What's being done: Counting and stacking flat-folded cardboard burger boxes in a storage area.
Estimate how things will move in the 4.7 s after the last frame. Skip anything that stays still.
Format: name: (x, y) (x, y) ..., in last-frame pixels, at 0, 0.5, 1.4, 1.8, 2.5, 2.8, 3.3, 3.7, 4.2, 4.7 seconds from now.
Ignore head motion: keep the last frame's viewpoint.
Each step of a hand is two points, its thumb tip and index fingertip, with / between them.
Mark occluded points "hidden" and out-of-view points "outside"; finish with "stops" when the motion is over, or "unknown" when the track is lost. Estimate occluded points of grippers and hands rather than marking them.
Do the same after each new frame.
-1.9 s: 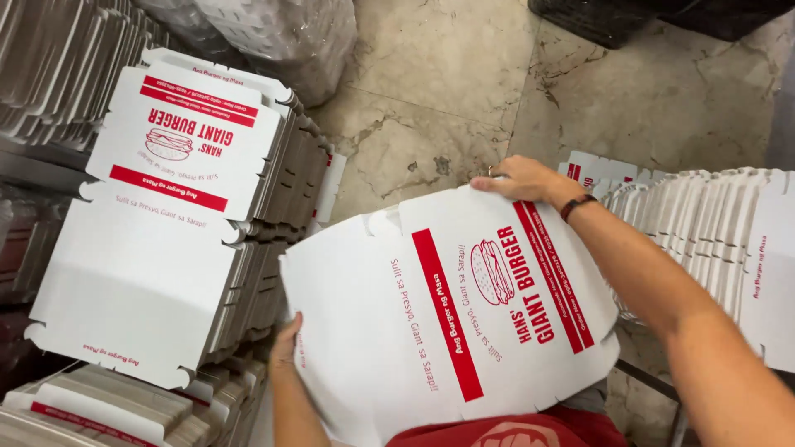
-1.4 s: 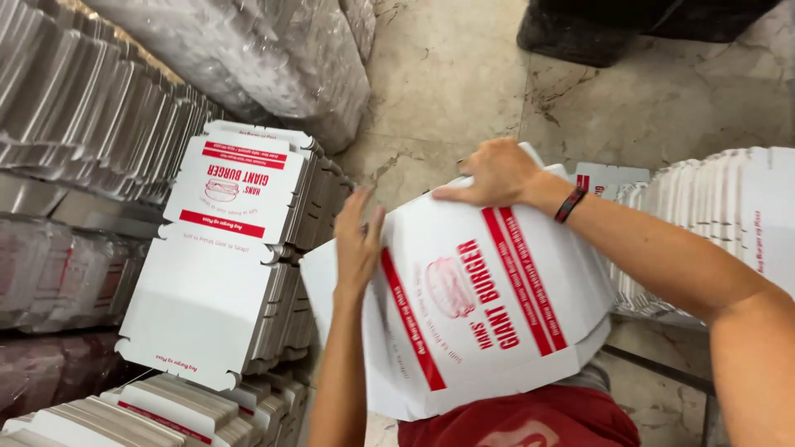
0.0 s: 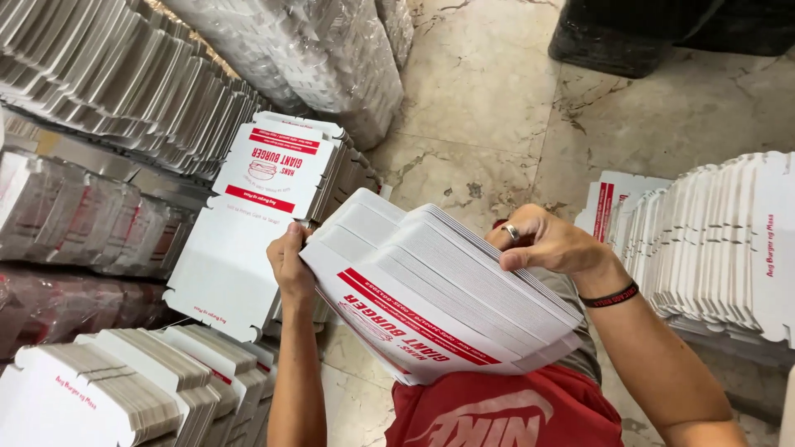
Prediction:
right hand: (497, 263)/(492, 269) (495, 251)/(469, 231) (485, 255)/(466, 233) (487, 266)/(466, 239) (499, 247)/(471, 219) (495, 282)/(463, 235) (482, 276)/(459, 239) (483, 268)/(460, 234) (482, 285)/(457, 230) (483, 271)/(463, 230)

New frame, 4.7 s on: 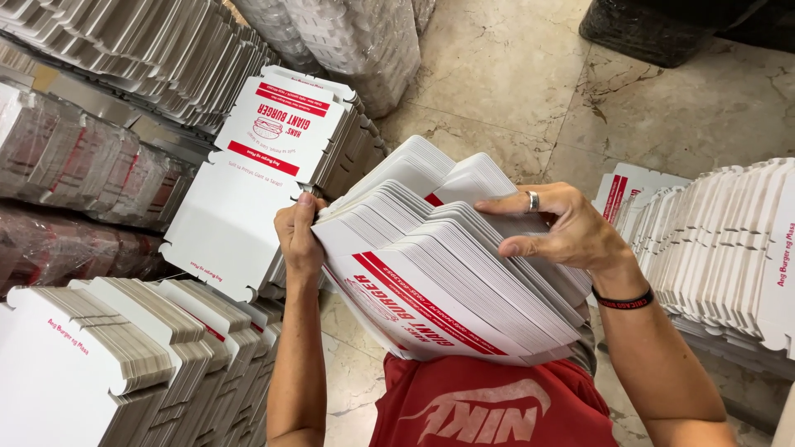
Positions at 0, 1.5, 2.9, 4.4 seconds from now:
right hand: (500, 252)/(483, 208) (497, 215)/(469, 198) (477, 272)/(461, 202) (473, 272)/(457, 220)

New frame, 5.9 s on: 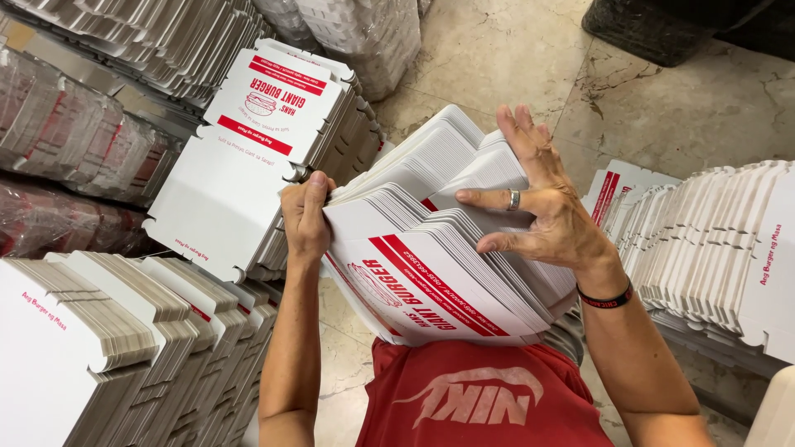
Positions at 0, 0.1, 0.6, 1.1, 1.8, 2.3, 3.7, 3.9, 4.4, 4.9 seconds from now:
bundle of flat white burger boxes: (441, 236) (441, 238) (442, 235) (443, 235) (443, 234) (446, 236) (424, 240) (444, 223) (435, 225) (433, 228)
a few flat white burger boxes: (773, 263) (773, 263) (773, 263) (773, 263) (773, 263) (773, 263) (773, 263) (773, 263) outside outside
left hand: (319, 177)/(327, 216) (318, 178)/(327, 217) (321, 176)/(330, 216) (321, 176)/(326, 216) (326, 175)/(332, 218) (327, 177)/(333, 218) (535, 156)/(510, 177) (537, 149)/(531, 136) (468, 176)/(466, 163) (467, 176)/(466, 164)
right hand: (475, 244)/(462, 195) (471, 220)/(479, 183) (468, 260)/(457, 196) (472, 248)/(461, 196) (464, 262)/(454, 200) (466, 253)/(457, 201) (690, 210)/(687, 221) (741, 231)/(774, 239) (739, 260)/(774, 259) (755, 260)/(778, 259)

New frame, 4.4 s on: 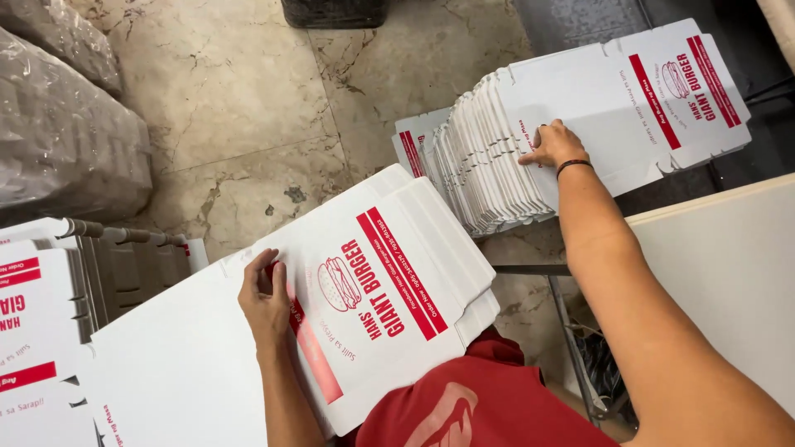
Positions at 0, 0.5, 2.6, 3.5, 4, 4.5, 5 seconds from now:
bundle of flat white burger boxes: (286, 335) (287, 339) (291, 347) (311, 362) (315, 341) (319, 332) (296, 341)
a few flat white burger boxes: (624, 112) (613, 128) outside outside outside outside (253, 381)
left hand: (280, 264)/(270, 251) (280, 264)/(270, 251) (333, 249)/(316, 224) (199, 383)/(201, 382) (125, 422)/(140, 431) (128, 424)/(112, 409) (65, 443)/(97, 435)
right hand: (520, 165)/(536, 150) (528, 159)/(538, 149) (670, 75)/(659, 74) (334, 189)/(359, 149) (445, 177)/(451, 159) (454, 182)/(469, 188) (430, 208)/(447, 193)

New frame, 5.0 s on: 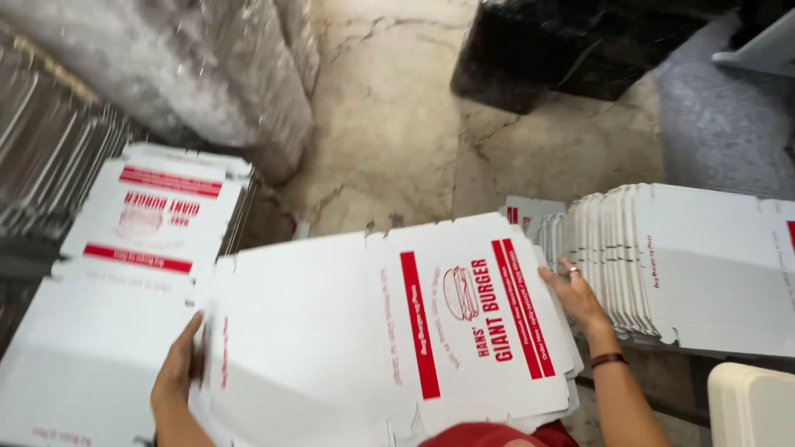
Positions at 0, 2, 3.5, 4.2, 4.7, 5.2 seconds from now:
bundle of flat white burger boxes: (385, 329) outside outside outside (675, 263) (233, 263)
left hand: (202, 317)/(212, 326) outside outside outside (349, 189)/(373, 224) (54, 412)/(94, 403)
right hand: (545, 269)/(560, 265) outside unknown

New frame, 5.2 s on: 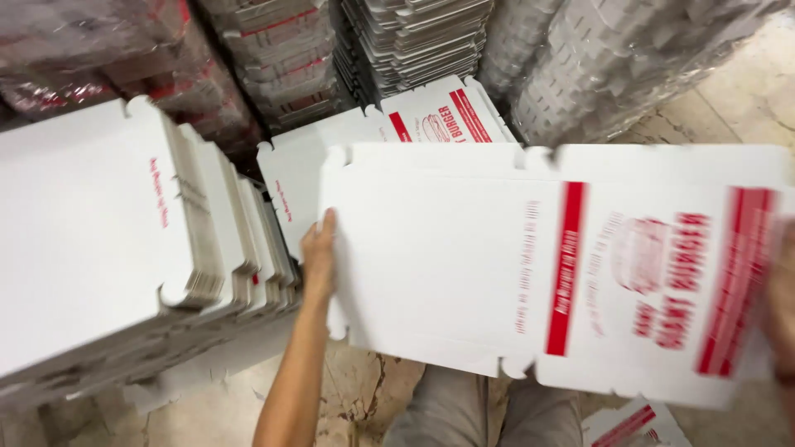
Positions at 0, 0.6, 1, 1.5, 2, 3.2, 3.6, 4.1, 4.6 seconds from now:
bundle of flat white burger boxes: (540, 261) (386, 160) (390, 160) (392, 157) (391, 150) (393, 148) (391, 147) (391, 154) (475, 161)
left hand: (332, 208)/(338, 220) (257, 177)/(259, 199) (291, 178)/(265, 194) (303, 179)/(275, 194) (306, 187)/(273, 203) (334, 249)/(285, 226) (330, 249)/(285, 234) (329, 255)/(289, 248) (461, 318)/(454, 294)
right hand: (785, 232)/(764, 234) (487, 79)/(498, 98) (479, 103)/(503, 104) (483, 101)/(506, 107) (482, 102)/(506, 111) (504, 187)/(524, 179) (504, 183)/(525, 177) (520, 205)/(534, 198) outside

